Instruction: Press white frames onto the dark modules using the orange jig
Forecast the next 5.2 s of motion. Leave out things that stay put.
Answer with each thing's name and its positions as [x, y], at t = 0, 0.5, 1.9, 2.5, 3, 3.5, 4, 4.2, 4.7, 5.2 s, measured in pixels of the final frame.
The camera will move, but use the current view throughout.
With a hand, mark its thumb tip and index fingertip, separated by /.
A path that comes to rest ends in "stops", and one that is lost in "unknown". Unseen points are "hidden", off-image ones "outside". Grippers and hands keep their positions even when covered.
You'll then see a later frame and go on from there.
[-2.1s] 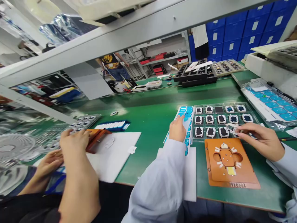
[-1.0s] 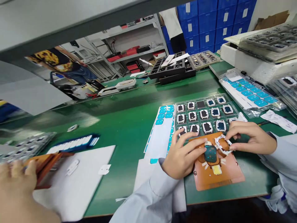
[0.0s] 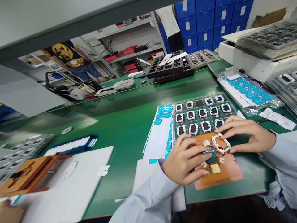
white plastic frame: [221, 144] [221, 144] [217, 144] [199, 102] stops
white plastic frame: [202, 113] [202, 113] [202, 113] [202, 113] [202, 113] [209, 110] [218, 143] [219, 143] [211, 153] [210, 154]
dark teal adhesive film: [211, 156] [211, 155] [215, 144] hidden hidden hidden hidden hidden hidden hidden
dark teal adhesive film: hidden hidden hidden hidden hidden [201, 155] [212, 156] stops
white sheet of blue stickers: [159, 132] [159, 132] [159, 126] [163, 126] [162, 126] [157, 133] stops
left hand: [209, 174]/[213, 157] [211, 172]/[211, 160] [175, 125]/[171, 114] [167, 124]/[160, 120] [166, 124]/[159, 119] [197, 165]/[197, 148] [209, 179]/[212, 153] [213, 189]/[214, 162] [214, 169]/[205, 143] [214, 168]/[207, 147]
right hand: [230, 152]/[222, 141] [228, 153]/[221, 143] [220, 148]/[220, 137] [203, 105]/[202, 103] [208, 120]/[204, 119] [210, 116]/[206, 108] [225, 151]/[222, 149] [226, 150]/[220, 141] [216, 165]/[214, 153] [216, 164]/[216, 156]

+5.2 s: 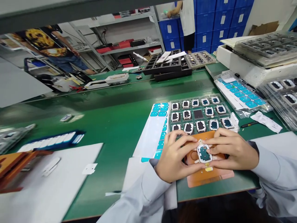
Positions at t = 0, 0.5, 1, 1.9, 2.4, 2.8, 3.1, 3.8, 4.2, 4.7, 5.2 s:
white plastic frame: [204, 153] [207, 150] [212, 148] [198, 114] stops
white plastic frame: [200, 126] [200, 126] [200, 126] [200, 126] [200, 126] [200, 126] [200, 126] [205, 125] [212, 134] [211, 143] [209, 142]
dark teal adhesive film: [204, 154] [206, 150] [211, 147] hidden hidden hidden hidden hidden hidden hidden hidden
white sheet of blue stickers: [152, 131] [152, 131] [152, 131] [152, 131] [155, 127] [156, 125] [156, 123] [152, 130] stops
left hand: [207, 166]/[201, 146] [208, 167]/[200, 140] [203, 157]/[208, 145] [163, 120]/[163, 115] [160, 122]/[164, 114] [163, 122]/[161, 113] [167, 120]/[162, 111] [205, 176]/[205, 167] [206, 179]/[204, 165] [205, 191]/[207, 160] [206, 190]/[208, 161]
right hand: [209, 162]/[210, 155] [210, 161]/[215, 150] [211, 162]/[210, 136] [200, 114]/[197, 110] [204, 120]/[203, 118] [208, 124]/[206, 122] [209, 127]/[202, 128] [205, 129]/[202, 126] [217, 137]/[211, 137] [217, 148]/[208, 142] [216, 150]/[208, 141]

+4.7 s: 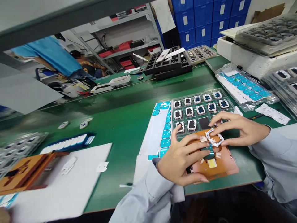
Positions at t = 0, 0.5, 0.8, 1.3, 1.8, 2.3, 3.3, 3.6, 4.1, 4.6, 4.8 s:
white plastic frame: [214, 138] [212, 137] [212, 137] [211, 136] [212, 135] [209, 148] [210, 145] [237, 101] [231, 131] [228, 126] [218, 125]
dark teal adhesive film: [209, 152] [208, 152] [209, 152] [209, 152] [208, 150] [208, 149] [209, 146] [237, 101] [231, 131] [228, 126] [218, 125]
white sheet of blue stickers: [156, 128] [156, 128] [156, 128] [156, 128] [156, 128] [156, 128] [156, 128] [157, 124] [159, 122] [157, 121] [161, 118]
left hand: [210, 184]/[211, 155] [210, 183]/[212, 155] [213, 187]/[212, 152] [214, 185]/[210, 156] [213, 185]/[212, 158] [211, 162]/[200, 141] [185, 135]/[186, 120] [160, 118]/[154, 113] [166, 118]/[159, 111] [164, 121]/[157, 113] [165, 120]/[161, 110]
right hand: [220, 142]/[211, 137] [219, 145]/[211, 136] [218, 143]/[211, 136] [217, 142]/[210, 136] [218, 140]/[213, 136] [216, 156]/[213, 149] [219, 153]/[217, 135] [243, 102]/[228, 108] [253, 142]/[221, 119] [247, 134]/[216, 118] [227, 132]/[209, 119]

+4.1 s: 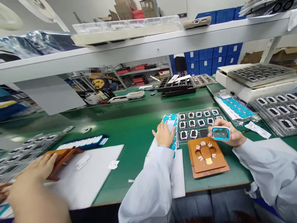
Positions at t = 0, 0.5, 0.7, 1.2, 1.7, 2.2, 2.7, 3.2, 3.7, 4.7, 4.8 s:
white plastic frame: [220, 133] [219, 131] [213, 131] [203, 132] stops
white plastic frame: [194, 134] [194, 134] [194, 134] [194, 134] [194, 134] [194, 134] [193, 134] [194, 131] [209, 137] [207, 146] [206, 147]
dark teal adhesive film: [220, 133] [219, 131] [213, 131] hidden hidden hidden hidden hidden hidden hidden hidden
white sheet of blue stickers: [167, 130] [165, 129] [169, 126] [177, 130] [170, 130] [164, 136] stops
left hand: [173, 127]/[167, 122] [170, 130]/[165, 122] [172, 128]/[170, 121] [181, 132]/[186, 126] [175, 129]/[177, 123] [189, 140]/[192, 134] [189, 141]/[192, 140] [192, 138]/[194, 130] [206, 162]/[209, 145] [206, 159]/[201, 150] [207, 160]/[202, 144]
right hand: [231, 138]/[215, 127] [229, 134]/[212, 126] [218, 135]/[207, 128] [206, 127]/[204, 127] [207, 135]/[203, 134] [211, 162]/[208, 159] [210, 159]/[209, 156] [209, 141]/[207, 140] [211, 143]/[210, 138] [212, 153]/[207, 145] [210, 153]/[207, 145]

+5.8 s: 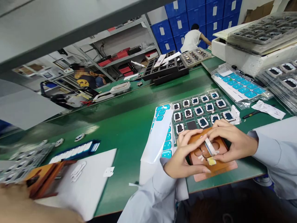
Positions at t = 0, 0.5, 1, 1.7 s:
white plastic frame: [210, 147] [212, 135] [195, 120] [193, 128]
dark teal adhesive film: [209, 147] [212, 136] [195, 120] hidden
white sheet of blue stickers: [157, 133] [160, 126] [160, 126] [164, 130]
left hand: [211, 175]/[210, 137] [163, 123]/[155, 119] [167, 125]/[158, 118] [175, 124]/[174, 118]
right hand: [213, 156]/[211, 143] [217, 146]/[211, 129] [195, 126]/[191, 119] [195, 123]/[189, 122]

